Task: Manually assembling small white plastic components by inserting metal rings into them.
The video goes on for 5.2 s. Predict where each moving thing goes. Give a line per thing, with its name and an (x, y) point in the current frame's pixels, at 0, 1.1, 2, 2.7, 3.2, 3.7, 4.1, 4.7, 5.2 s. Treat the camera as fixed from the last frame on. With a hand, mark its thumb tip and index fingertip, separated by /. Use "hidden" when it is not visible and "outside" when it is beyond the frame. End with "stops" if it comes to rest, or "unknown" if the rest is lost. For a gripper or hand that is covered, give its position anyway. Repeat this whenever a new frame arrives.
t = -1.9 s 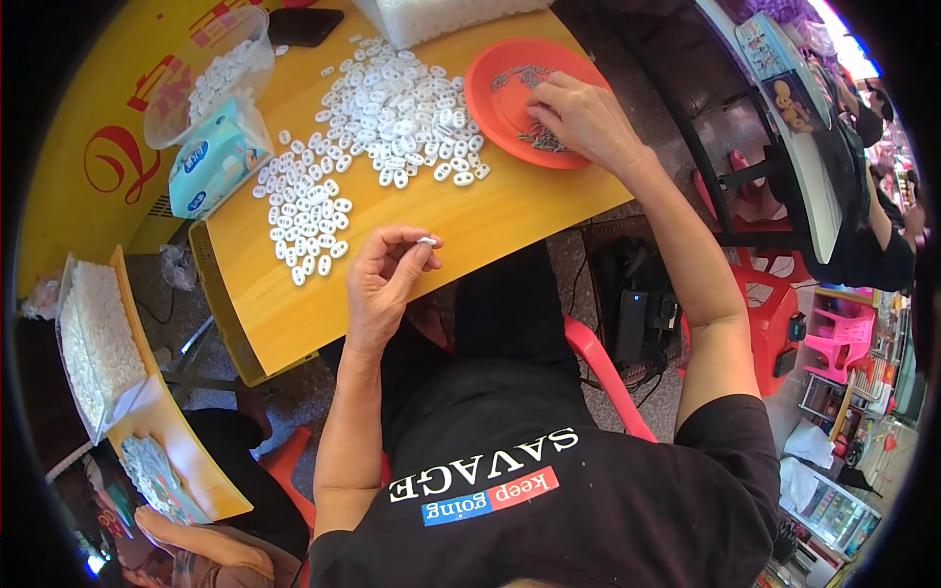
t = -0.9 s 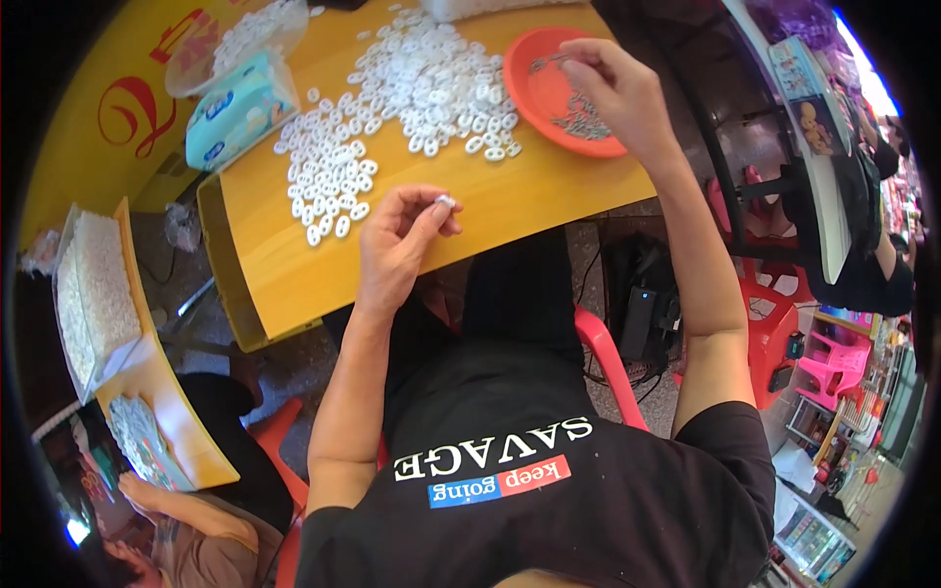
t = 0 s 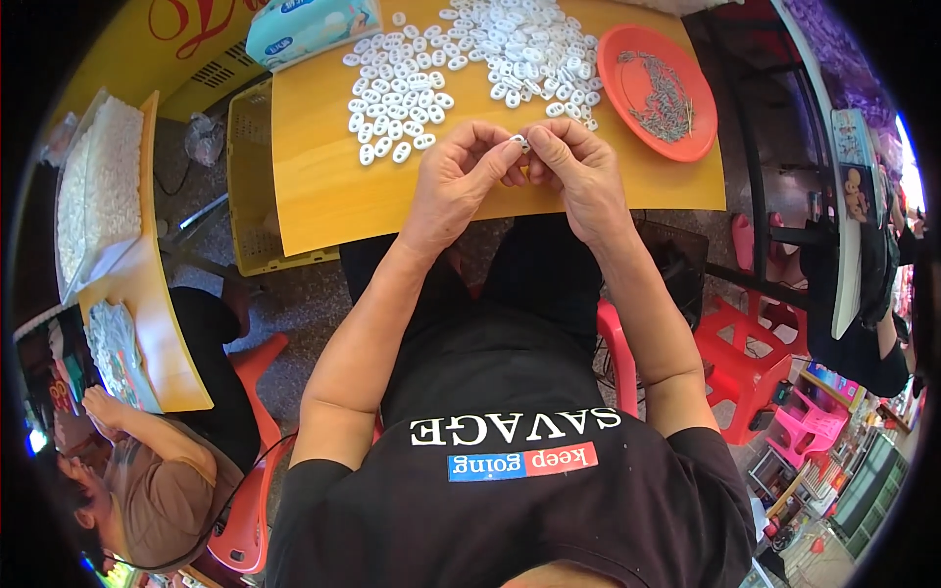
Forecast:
white oval plastic piece: (519, 141) (512, 137) (498, 129) (485, 123) (500, 131) stops
white oval plastic piece: (512, 98) (512, 98) (512, 98) (517, 114) (521, 126) (521, 124) (505, 124) stops
small metal ring: (525, 143) (519, 136) (505, 132) (492, 125) (507, 135) hidden hidden hidden hidden
left hand: (513, 144)/(515, 146) (512, 144)/(512, 144) (492, 132)/(493, 132) (478, 128)/(482, 127) (494, 138)/(495, 135) stops
right hand: (538, 132)/(524, 136) (529, 133)/(528, 136) (540, 105)/(541, 96) (516, 145)/(518, 138) (531, 108)/(519, 101) (527, 111)/(519, 103) (520, 130)/(514, 115) stops

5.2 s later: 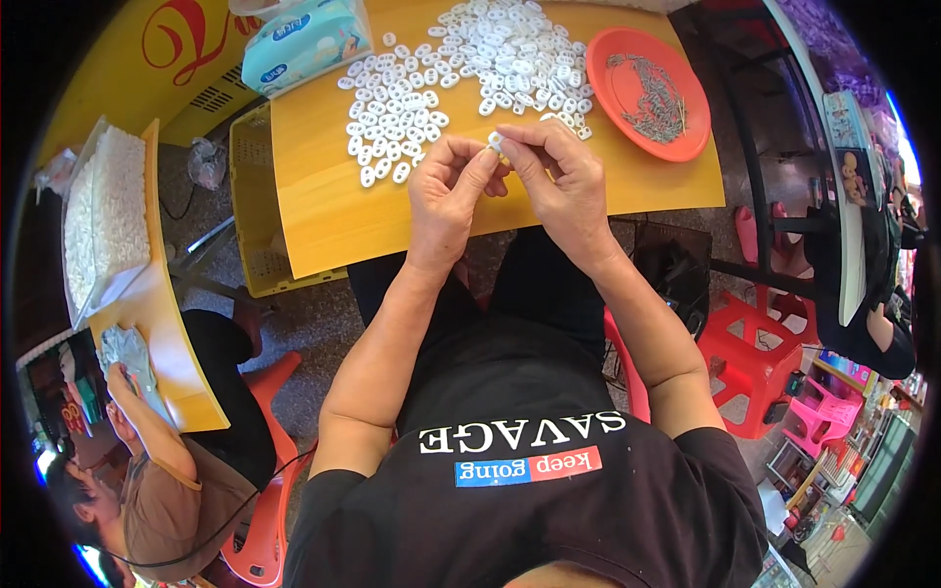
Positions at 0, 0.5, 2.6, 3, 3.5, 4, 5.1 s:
white oval plastic piece: (493, 148) (485, 144) (492, 147) (493, 147) (495, 143) (477, 203) hidden
white oval plastic piece: (496, 140) (489, 137) (510, 135) (499, 142) (499, 138) (478, 197) hidden
left hand: (489, 153)/(490, 154) (483, 150)/(484, 151) (494, 153)/(491, 154) (491, 152)/(491, 153) (492, 150)/(492, 150) (479, 209)/(500, 178) (251, 188)/(219, 177)
right hand: (510, 146)/(506, 132) (501, 146)/(502, 134) (524, 141)/(517, 123) (513, 150)/(510, 136) (512, 145)/(507, 133) (503, 187)/(498, 129) (527, 123)/(525, 112)

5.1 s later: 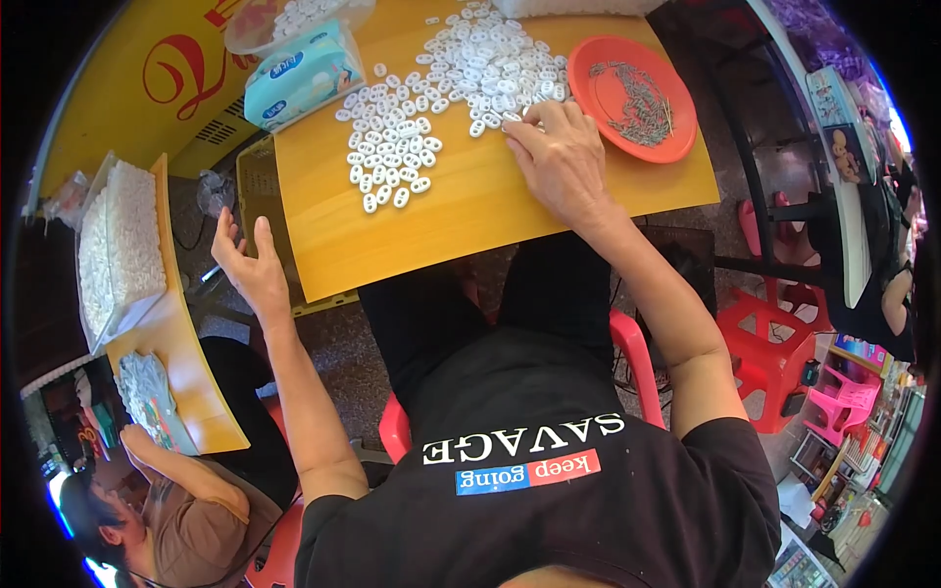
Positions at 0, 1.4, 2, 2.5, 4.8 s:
left hand: (261, 218)/(230, 208) (495, 191)/(494, 185) (507, 185)/(507, 177) stops
right hand: (517, 140)/(515, 129) (515, 191)/(512, 181) (644, 110)/(647, 104) (637, 103)/(633, 92) (605, 92)/(610, 87)

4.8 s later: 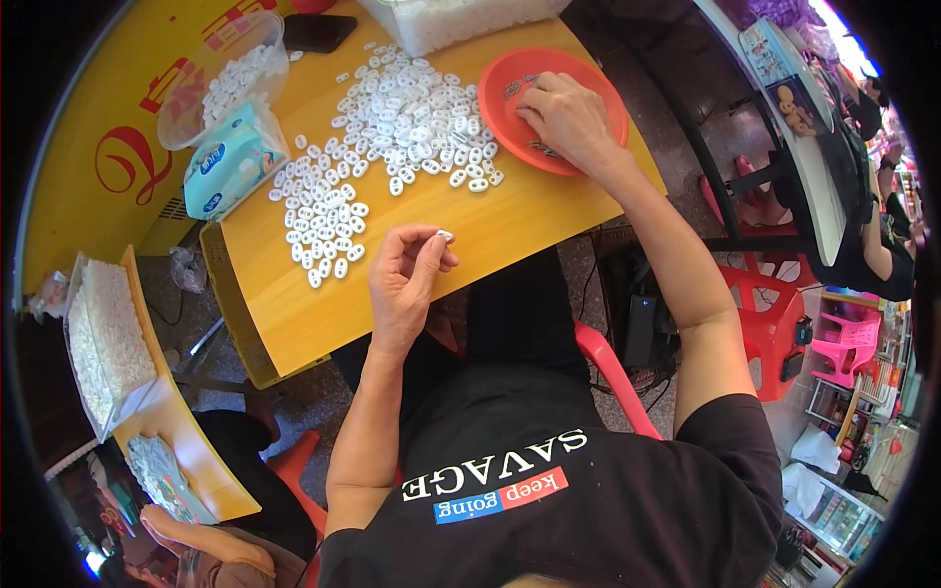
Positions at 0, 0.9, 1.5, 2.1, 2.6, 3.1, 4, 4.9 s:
white oval plastic piece: (444, 235) (427, 223) (430, 223) (424, 221) (425, 220) (428, 226) (410, 221) (414, 223)
white oval plastic piece: (396, 185) (396, 185) (396, 185) (396, 185) (396, 185) (396, 185) (396, 185) (431, 204)
small metal ring: hidden (435, 204) (436, 219) (426, 220) (430, 220) (432, 226) (416, 217) (420, 220)
left hand: (439, 241)/(439, 232) (419, 228)/(424, 221) (424, 229)/(427, 223) (425, 229)/(426, 224) (426, 229)/(427, 224) (428, 235)/(428, 231) (405, 227)/(406, 223) (408, 229)/(409, 224)
right hand: (525, 110)/(530, 103) (447, 201)/(436, 196) (441, 208)/(439, 209) (434, 216)/(435, 216) (441, 216)/(434, 201) (441, 225)/(431, 201) (415, 187)/(404, 180) (445, 202)/(441, 189)

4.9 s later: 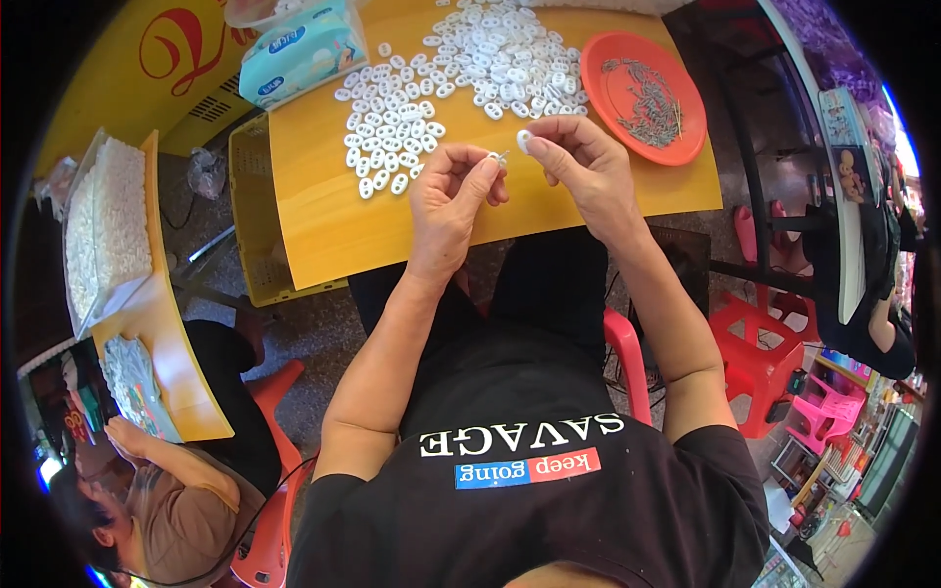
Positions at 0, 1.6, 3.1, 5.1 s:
white oval plastic piece: (496, 157) (472, 222) hidden hidden
white oval plastic piece: (525, 141) (481, 221) hidden hidden
left hand: (488, 161)/(489, 157) (475, 224)/(501, 198) (448, 184)/(439, 152) (511, 163)/(512, 157)
right hand: (533, 146)/(529, 133) (493, 211)/(472, 150) (536, 121)/(549, 116) (649, 107)/(652, 101)

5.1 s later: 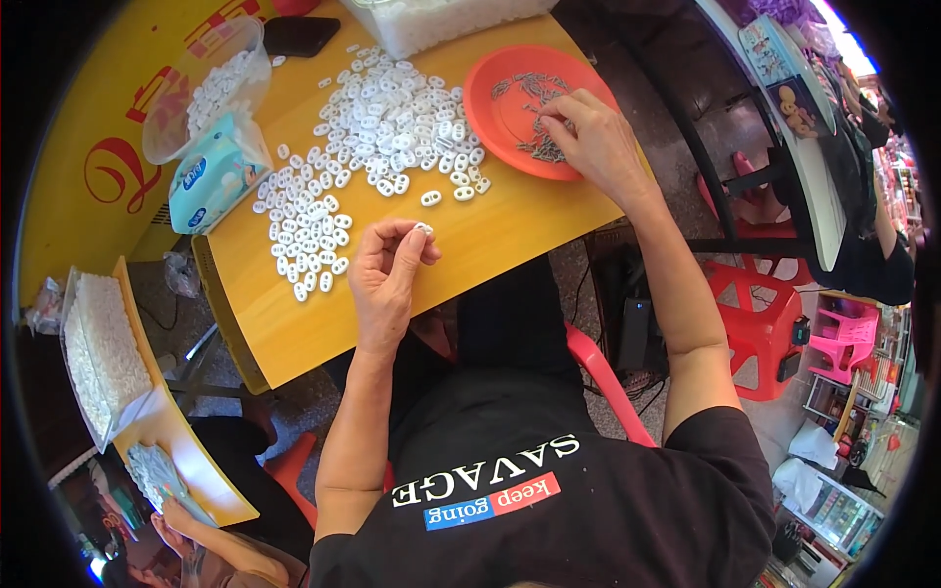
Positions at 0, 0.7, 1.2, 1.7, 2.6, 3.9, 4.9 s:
right hand: (550, 119)/(553, 111) (553, 119)/(548, 110) (527, 120)/(538, 117) (536, 113)/(524, 102) (433, 210)/(427, 210) (435, 207)/(432, 202) (438, 201)/(439, 200)

